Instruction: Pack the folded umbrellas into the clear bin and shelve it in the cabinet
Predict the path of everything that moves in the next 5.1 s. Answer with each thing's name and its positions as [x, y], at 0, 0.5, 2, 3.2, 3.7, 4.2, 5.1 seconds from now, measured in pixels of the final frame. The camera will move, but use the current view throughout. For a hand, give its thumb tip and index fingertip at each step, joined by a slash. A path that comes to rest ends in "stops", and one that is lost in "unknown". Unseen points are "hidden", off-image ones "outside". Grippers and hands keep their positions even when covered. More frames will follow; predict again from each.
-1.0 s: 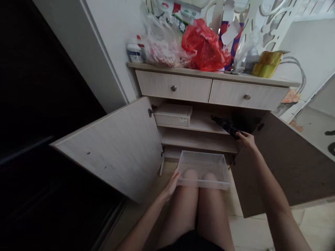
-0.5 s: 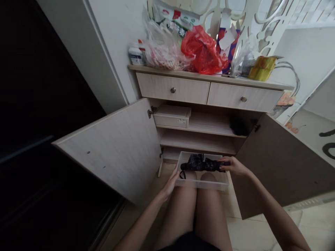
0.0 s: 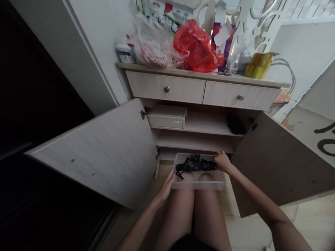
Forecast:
navy folded umbrella: [234, 125] [233, 122] [198, 171] stops
dark patterned folded umbrella: hidden hidden [239, 126] [235, 124] [219, 134] [198, 175] [199, 180]
right hand: [216, 168]/[214, 165] [231, 130]/[234, 129] [218, 171]/[211, 168] [236, 132]/[236, 129] [230, 139]/[230, 138] [218, 177]/[214, 174] [218, 163]/[218, 162]

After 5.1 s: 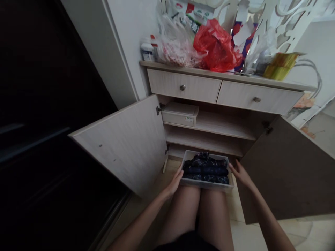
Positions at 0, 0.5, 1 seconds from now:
left hand: [185, 170]/[186, 163] [188, 124]/[187, 116] [195, 119]/[198, 117]
right hand: [228, 164]/[227, 163] [228, 166]/[219, 169] [231, 167]/[222, 167]

